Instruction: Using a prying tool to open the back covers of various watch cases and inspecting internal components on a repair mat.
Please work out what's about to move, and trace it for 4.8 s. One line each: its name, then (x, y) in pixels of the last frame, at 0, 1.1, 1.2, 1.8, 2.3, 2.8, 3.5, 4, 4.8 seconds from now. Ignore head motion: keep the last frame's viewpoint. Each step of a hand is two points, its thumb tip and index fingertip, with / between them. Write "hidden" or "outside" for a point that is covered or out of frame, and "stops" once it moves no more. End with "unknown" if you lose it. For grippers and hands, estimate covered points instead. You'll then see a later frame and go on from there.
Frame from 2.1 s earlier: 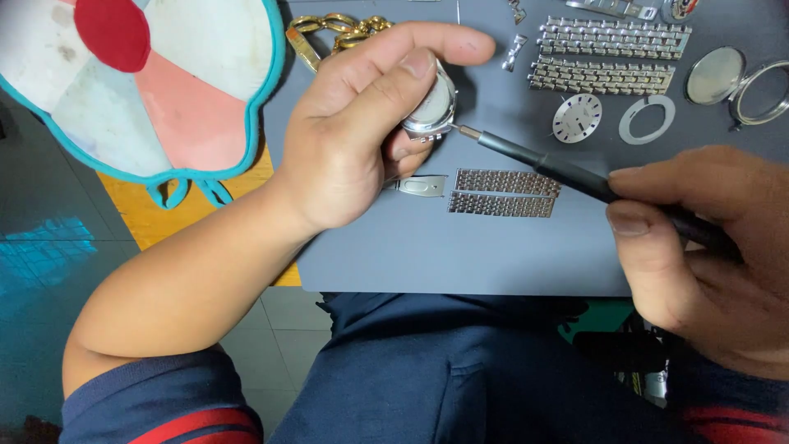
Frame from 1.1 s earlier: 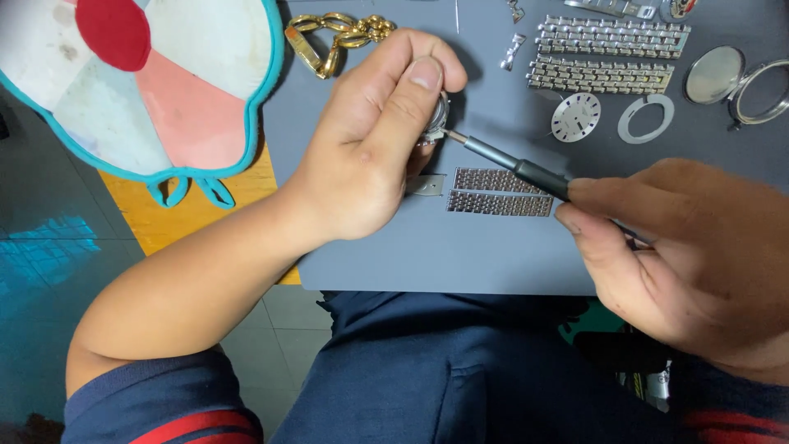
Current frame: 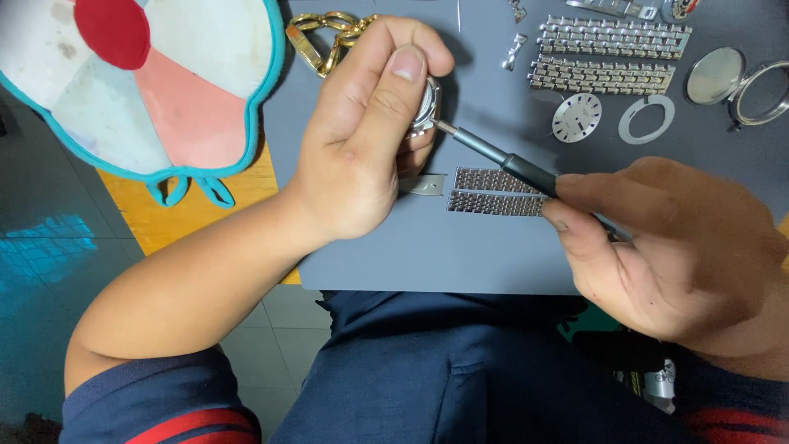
dark pen-shaped prying tool: (546, 184) (552, 185) (564, 186) (578, 184) (570, 180) (562, 173) (565, 174) (563, 169) (594, 168)
silver watch case: (422, 106) (428, 106) (429, 106) (422, 107) (424, 110) (426, 110) (429, 114) (425, 106) (429, 91)
left hand: (412, 55)/(441, 74) (418, 54)/(453, 77) (420, 54)/(448, 68) (432, 55)/(465, 78) (433, 57)/(464, 81) (425, 62)/(456, 84) (426, 64)/(456, 80) (420, 56)/(451, 74) (419, 91)/(489, 30)
right hand: (561, 216)/(571, 181) (569, 222)/(578, 185) (576, 213)/(582, 179) (593, 215)/(603, 174) (584, 208)/(587, 178) (567, 198)/(574, 175) (572, 194)/(583, 170) (564, 191)/(576, 164) (607, 198)/(627, 162)

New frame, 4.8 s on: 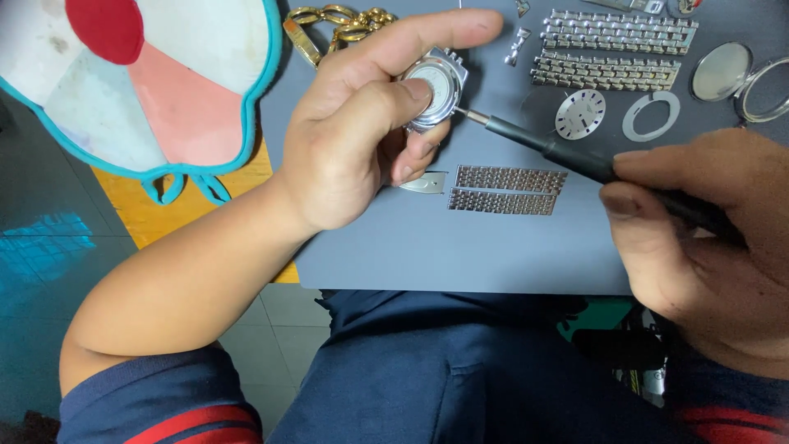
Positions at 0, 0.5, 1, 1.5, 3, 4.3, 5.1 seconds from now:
dark pen-shaped prying tool: (598, 168) (597, 166) (597, 166) (608, 165) (612, 160) (618, 48) outside
silver watch case: (432, 90) (437, 86) (442, 78) (447, 81) (443, 78) (492, 154) (475, 181)
round steel case back: (430, 90) (434, 86) (440, 78) (444, 81) (442, 77) (499, 159) outside
left hand: (421, 91)/(492, 28) (430, 82)/(490, 43) (435, 75)/(486, 25) (437, 73)/(486, 33) (435, 69)/(476, 39) (500, 168)/(525, 127) (497, 216)/(504, 169)
right hand: (611, 199)/(632, 162) (610, 194)/(628, 161) (599, 193)/(617, 161) (626, 187)/(647, 160) (613, 182)/(639, 157) (574, 169)/(579, 115) outside

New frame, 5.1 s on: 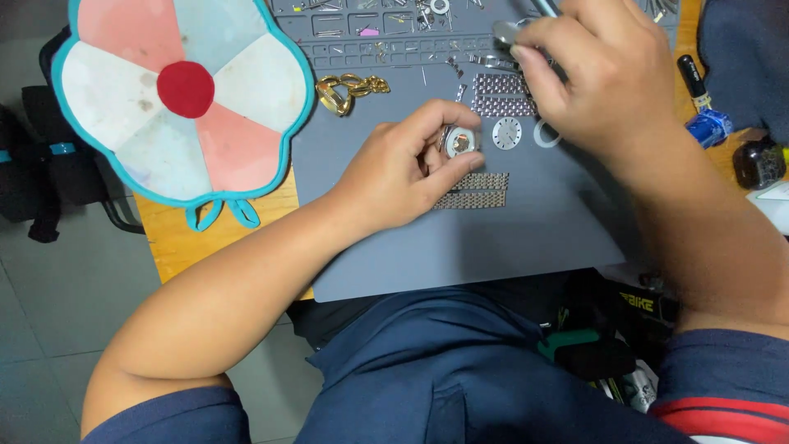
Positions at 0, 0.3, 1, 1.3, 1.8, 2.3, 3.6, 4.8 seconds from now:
dark pen-shaped prying tool: (550, 10) (564, 21) (604, 54) (587, 109) (585, 102) (579, 90) (611, 111) (514, 27)
silver watch case: (459, 142) (450, 122) (451, 93) (445, 78) (447, 81) (448, 88) (459, 94) (454, 110)
round steel case back: (507, 33) (481, 4) outside outside hidden hidden hidden hidden
white plastic movement spacer: (460, 142) (450, 122) (450, 94) (445, 79) (446, 84) (447, 92) hidden hidden
watch movement with black dial: (461, 143) (451, 123) (450, 94) (445, 79) (447, 85) (448, 93) (459, 96) (454, 112)
left hand: (476, 161)/(474, 131) (465, 145)/(465, 104) (452, 96)/(447, 66) (444, 83)/(443, 81) (447, 89)/(442, 84) (453, 98)/(448, 90) (459, 101)/(466, 85) (451, 114)/(466, 97)
right hand: (525, 40)/(530, 40) (498, 9)/(506, 18) (625, 92)/(598, 57) (615, 136)/(580, 107) (603, 121)/(580, 92) (623, 88)/(582, 75) (558, 110)/(557, 92) (529, 29)/(510, 22)

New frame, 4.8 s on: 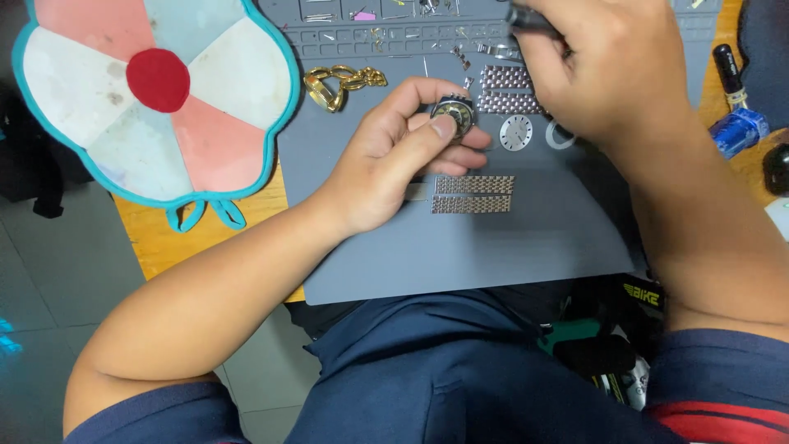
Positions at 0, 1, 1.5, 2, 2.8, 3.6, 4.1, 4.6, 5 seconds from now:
dark pen-shaped prying tool: (526, 20) (556, 162) (614, 197) (627, 149) (609, 156) (541, 178) (509, 188) (575, 188) (580, 176)
silver watch case: (452, 117) (460, 108) (476, 122) (469, 104) (469, 109) (464, 102) (485, 115) (460, 127) (433, 136)
watch movement with black dial: (452, 120) (460, 109) (476, 123) (469, 105) hidden (447, 138) (475, 171) (512, 175) (520, 164)
clear round watch crystal: hidden hidden hidden hidden hidden (464, 103) (485, 116) (461, 130) (451, 122)
left hand: (447, 125)/(467, 101) (448, 125)/(468, 79) (459, 143)/(482, 83) (452, 119)/(473, 66) (455, 118)/(478, 77) (447, 112)/(470, 72) (451, 134)/(487, 88) (464, 127)/(483, 105) (427, 130)/(447, 141)
right hand: (544, 22)/(523, 13) (525, 147)/(518, 122) (583, 207)/(556, 163) (680, 196)/(632, 137) (647, 190)/(584, 151) (697, 172)/(640, 158) (489, 165)/(473, 158) (518, 161)/(517, 160) (512, 151)/(527, 153)

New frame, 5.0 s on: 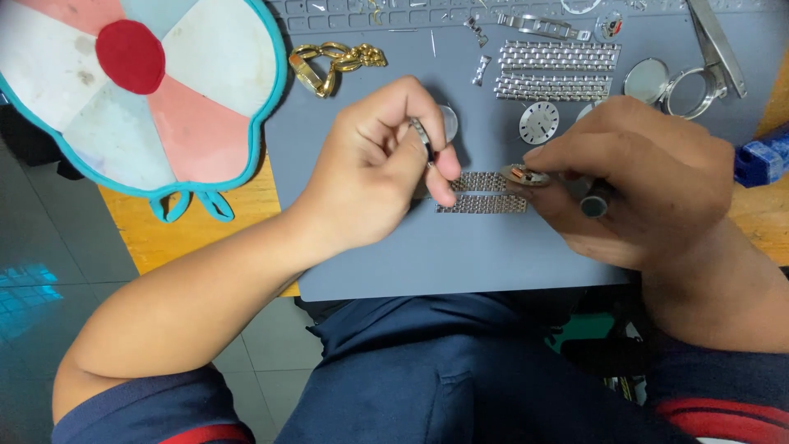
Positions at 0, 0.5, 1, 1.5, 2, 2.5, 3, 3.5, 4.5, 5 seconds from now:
dark pen-shaped prying tool: (597, 197) (614, 178) (595, 179) (595, 158) (577, 159) (562, 165) (683, 153) (667, 140) outside outside
silver watch case: (422, 139) (461, 153) (446, 170) hidden hidden hidden hidden hidden hidden (390, 165)
watch movement with black dial: (525, 176) (545, 157) (535, 160) (535, 144) (512, 179) (488, 186) (471, 135) (445, 101) (527, 82) hidden
left hand: (416, 131)/(437, 147) (457, 154)/(481, 138) (426, 178)/(466, 133) (387, 163)/(379, 145) (475, 206)/(496, 134) (493, 196)/(501, 166) (479, 178)/(469, 108) (429, 127)/(461, 83) (524, 111)/(509, 77) unknown
right hand: (517, 160)/(534, 164) (531, 154)/(555, 140) (525, 165)/(541, 147) (521, 138)/(544, 132) (501, 186)/(520, 191) (500, 192)/(525, 202) outside/(709, 109) outside/(743, 140) outside outside

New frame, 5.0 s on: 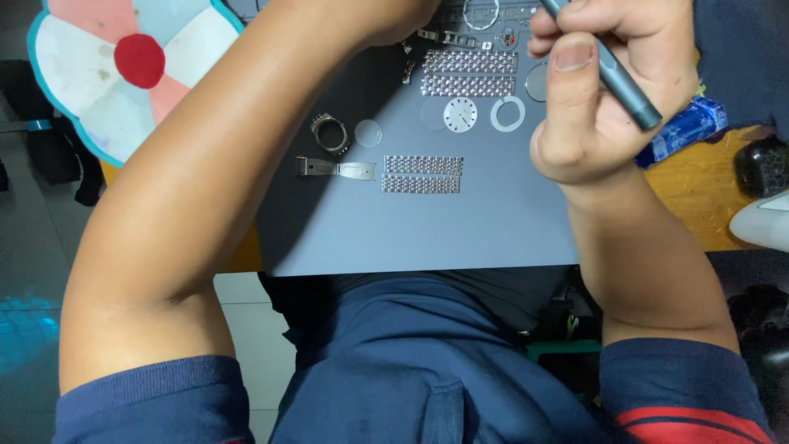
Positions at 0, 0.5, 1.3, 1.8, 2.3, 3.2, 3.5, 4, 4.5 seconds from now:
dark pen-shaped prying tool: (600, 59) (561, 65) (575, 54) (574, 58) (583, 69) (572, 75) (563, 72) (553, 49) (547, 40)
silver folding watch clasp: (335, 169) (335, 169) (335, 169) (335, 169) (335, 169) (359, 107) (377, 96) (359, 88) (358, 82)
right hand: (580, 44)/(577, 23) (551, 67)/(555, 41) (558, 44)/(564, 22) (549, 52)/(560, 25) (572, 67)/(566, 39) (549, 65)/(550, 38) (544, 71)/(547, 46) (570, 84)/(553, 61) (570, 104)/(558, 109)

